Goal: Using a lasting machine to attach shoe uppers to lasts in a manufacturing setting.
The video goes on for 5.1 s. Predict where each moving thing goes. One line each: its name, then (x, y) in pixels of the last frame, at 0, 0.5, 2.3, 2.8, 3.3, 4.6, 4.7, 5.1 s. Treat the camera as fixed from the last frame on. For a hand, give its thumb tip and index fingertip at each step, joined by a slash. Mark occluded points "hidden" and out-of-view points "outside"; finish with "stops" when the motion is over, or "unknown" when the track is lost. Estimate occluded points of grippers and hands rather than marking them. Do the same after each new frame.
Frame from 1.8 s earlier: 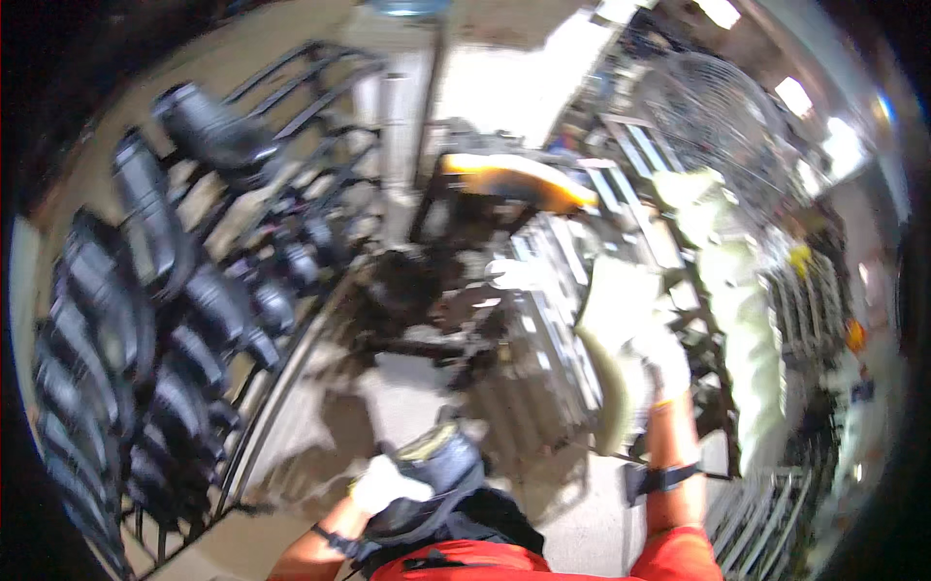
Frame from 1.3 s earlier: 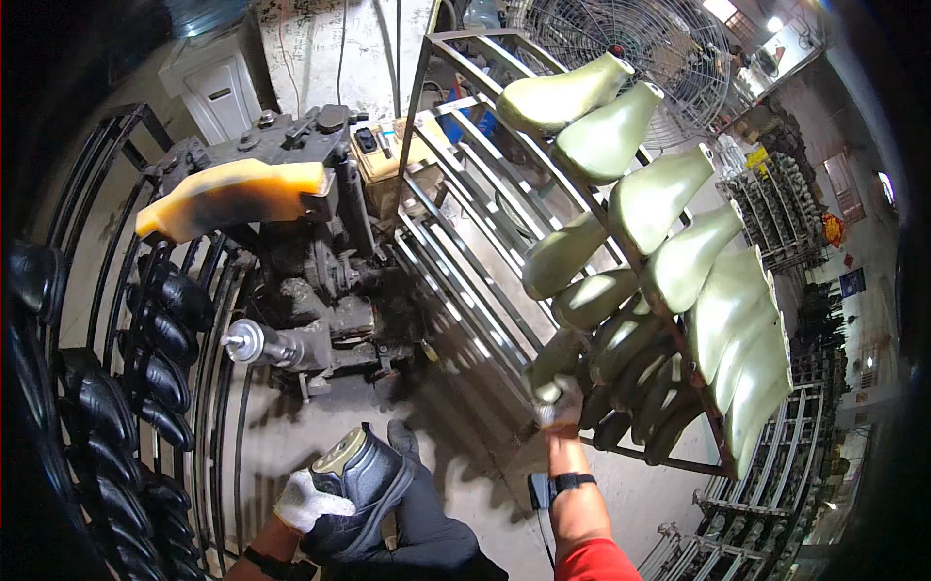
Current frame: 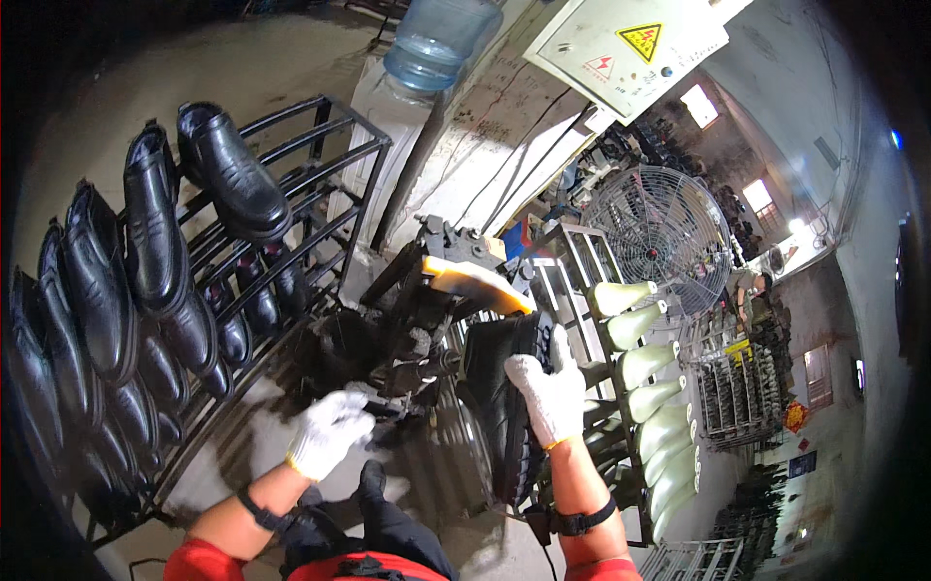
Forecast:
black leather shoe: (505, 404) (494, 395) (464, 414) (454, 510) (327, 521) hidden hidden hidden
black leather shoe: hidden hidden hidden hidden hidden (173, 427) (170, 458) (292, 513)
pale green shoe last: hidden hidden hidden (447, 384) (447, 384) (447, 384) (447, 384) (498, 392)
left hand: (366, 425)/(364, 406) (440, 382)/(441, 362) (464, 430)/(431, 368) (474, 543)/(479, 527) (290, 502)/(288, 485) (182, 452)/(185, 445) (166, 447)/(169, 440) (296, 529)/(299, 521)
right hand: (514, 368)/(558, 335) (470, 361)/(521, 310) (467, 428)/(475, 399) (435, 512)/(449, 475) (336, 550)/(340, 484) (472, 474)/(456, 467) (516, 422)/(509, 413) (473, 366)/(513, 314)

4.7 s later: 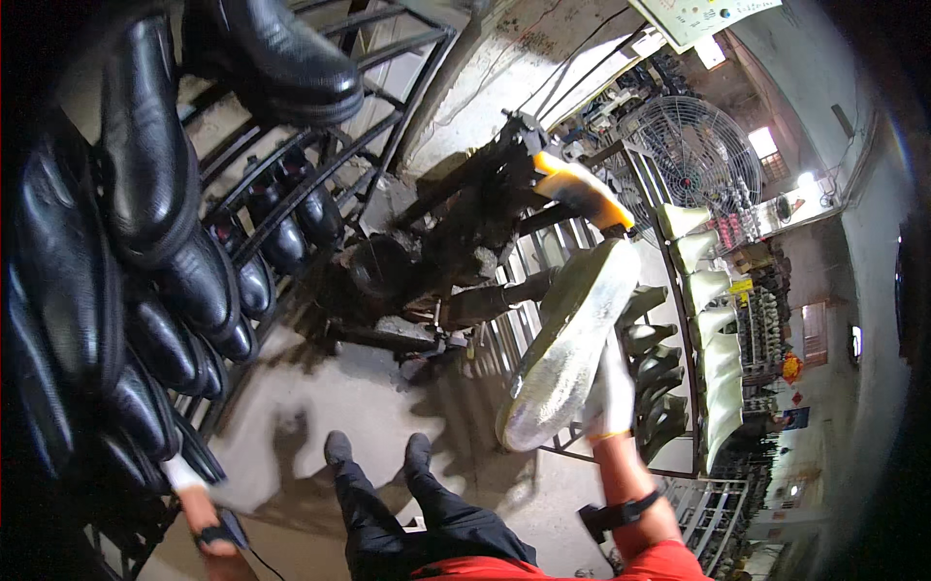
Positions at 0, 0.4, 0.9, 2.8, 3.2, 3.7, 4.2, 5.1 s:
black leather shoe: (196, 450) (352, 487) (406, 462) (393, 453) (596, 376) (629, 338) (592, 351) (618, 381)
pale green shoe last: (570, 341) (652, 326) (532, 417) hidden hidden hidden hidden hidden
left hand: (189, 438)/(192, 428) (360, 506)/(360, 495) (406, 493)/(406, 475) (405, 492)/(405, 458) (530, 456)/(527, 431) (560, 336)/(547, 317) (583, 337)/(558, 282) (630, 397)/(591, 329)
right hand: (606, 348)/(594, 338) (601, 283)/(634, 222) (540, 421)/(525, 415) (450, 390)/(430, 384) (622, 370)/(657, 319) (614, 309)/(678, 243) (597, 346)/(589, 314) (620, 388)/(613, 364)

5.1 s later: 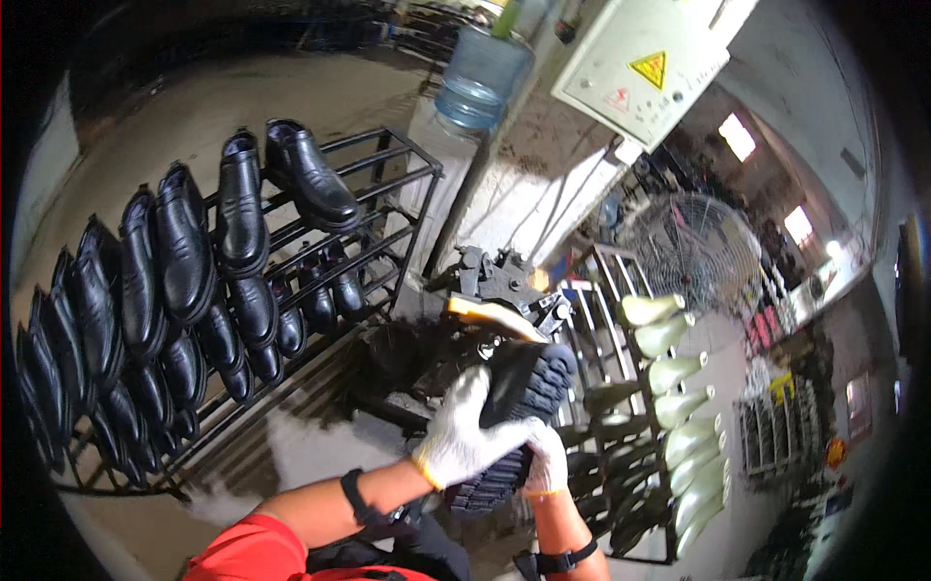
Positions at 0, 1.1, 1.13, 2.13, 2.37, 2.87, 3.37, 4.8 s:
black leather shoe: (512, 421) (485, 396) (483, 396) (496, 394) (497, 397) (507, 409) (412, 530) hidden
left hand: (515, 431)/(481, 372) (473, 404)/(469, 395) (474, 405)/(467, 398) (477, 441)/(451, 380) (479, 440)/(453, 395) (504, 440)/(484, 403) (394, 547)/(395, 534) (180, 449)/(189, 441)
right hand: (519, 431)/(519, 413) (487, 399)/(485, 387) (485, 400)/(485, 386) (483, 424)/(491, 404) (488, 420)/(499, 396) (516, 350)/(543, 335) (435, 552)/(442, 498) (528, 414)/(530, 401)

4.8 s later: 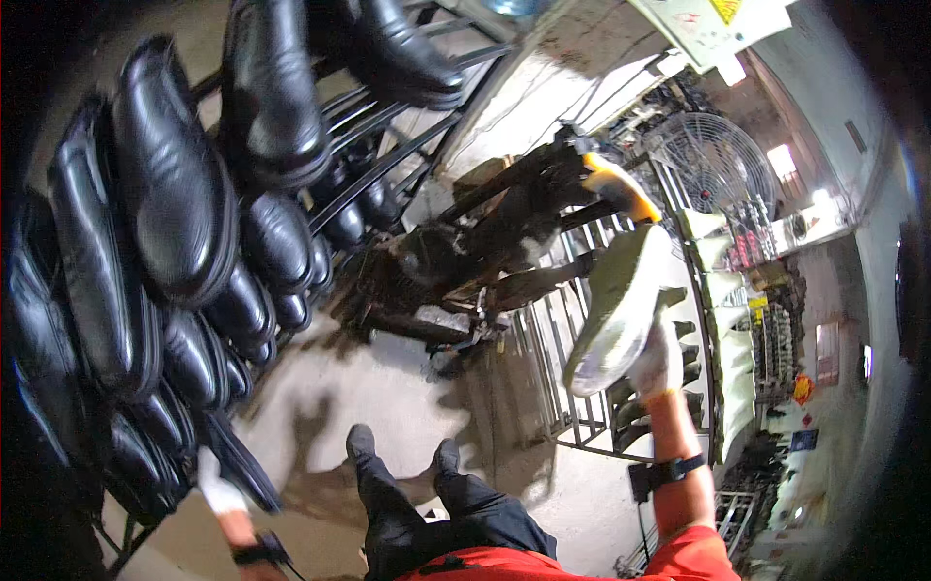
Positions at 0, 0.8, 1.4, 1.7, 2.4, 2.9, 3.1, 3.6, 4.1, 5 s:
black leather shoe: (240, 462) (481, 419) (556, 388) (637, 351) (670, 295) (673, 297) (669, 292) (644, 303) (632, 316) (327, 454)
pale green shoe last: (618, 308) (591, 358) (619, 312) hidden hidden hidden hidden hidden hidden hidden
left hand: (209, 445)/(216, 428) (483, 428)/(473, 396) (553, 388)/(546, 368) (622, 370)/(612, 371) (554, 312)/(548, 298) (595, 299)/(583, 291) (652, 287)/(629, 264) (638, 297)/(611, 263) (626, 343)/(597, 293) (314, 452)/(311, 445)
right hand: (640, 327)/(633, 312) (599, 369)/(581, 360) (601, 331)/(583, 329) (659, 336)/(664, 308) (668, 254)/(694, 218) (655, 252)/(690, 198) (662, 260)/(683, 214) (654, 306)/(631, 283) (642, 331)/(634, 300) (416, 452)/(423, 415)

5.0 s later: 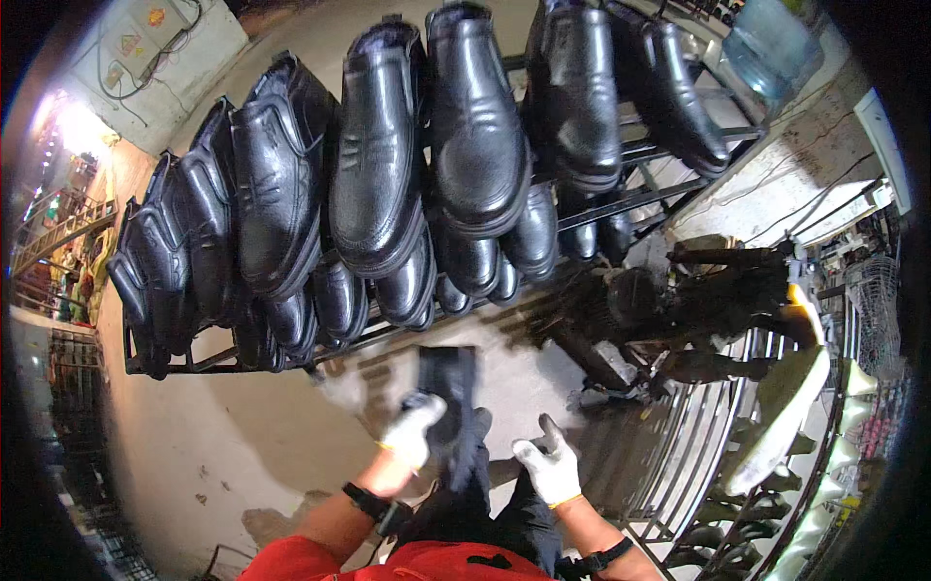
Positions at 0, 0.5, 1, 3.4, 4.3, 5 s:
black leather shoe: hidden hidden (351, 379) (791, 429) (767, 422) (758, 436)
left hand: (439, 402)/(439, 396) (348, 298)/(336, 296) (322, 367)/(342, 364) (662, 435)/(654, 430) (764, 412)/(752, 366) (724, 477)/(729, 419)
right hand: (524, 449)/(548, 424) (527, 471)/(540, 463) (673, 483)/(684, 475) (803, 411)/(841, 380) (775, 432)/(773, 407) (736, 463)/(745, 445)

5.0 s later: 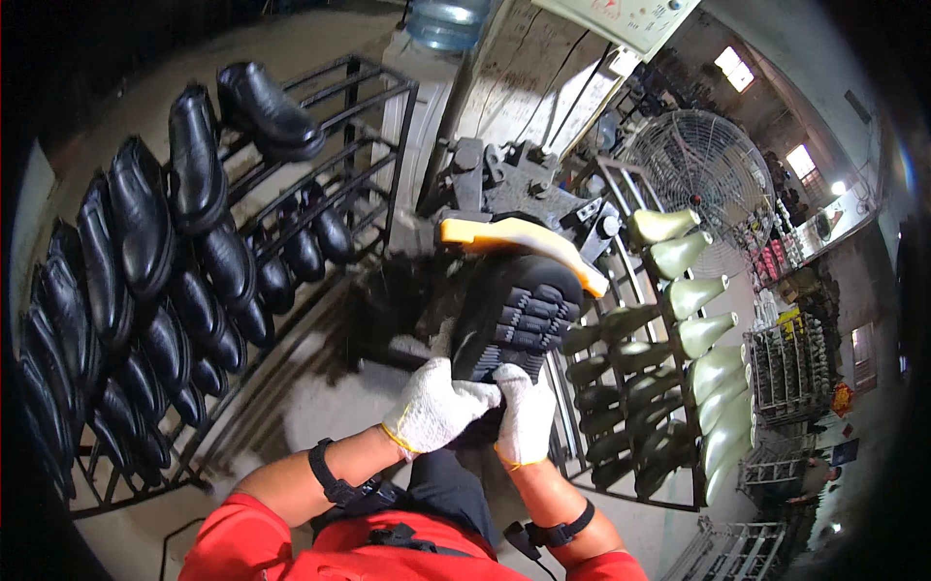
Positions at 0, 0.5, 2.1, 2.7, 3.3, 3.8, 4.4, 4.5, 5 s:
black leather shoe: (506, 341) (362, 449) hidden hidden hidden hidden hidden hidden hidden
black leather shoe: hidden hidden (325, 475) (415, 425) (470, 406) (532, 332) (525, 318) (510, 328) (490, 333)
pale green shoe last: hidden (546, 317) (533, 318) (564, 305) (566, 274) hidden hidden hidden hidden
left hand: (485, 396)/(460, 343) (321, 472)/(332, 455) (317, 495)/(319, 468) (376, 451)/(383, 431) (470, 405)/(475, 392) (435, 413)/(432, 403) (485, 307)/(477, 273) (485, 309)/(476, 275) (468, 319)/(464, 289)
right hand: (498, 377)/(501, 357) (390, 471)/(392, 441) (532, 273)/(574, 220) (536, 322)/(531, 316) (530, 370)/(520, 363) (541, 291)/(586, 254) (513, 297)/(522, 262) (510, 318)/(501, 297) (486, 341)/(487, 314)

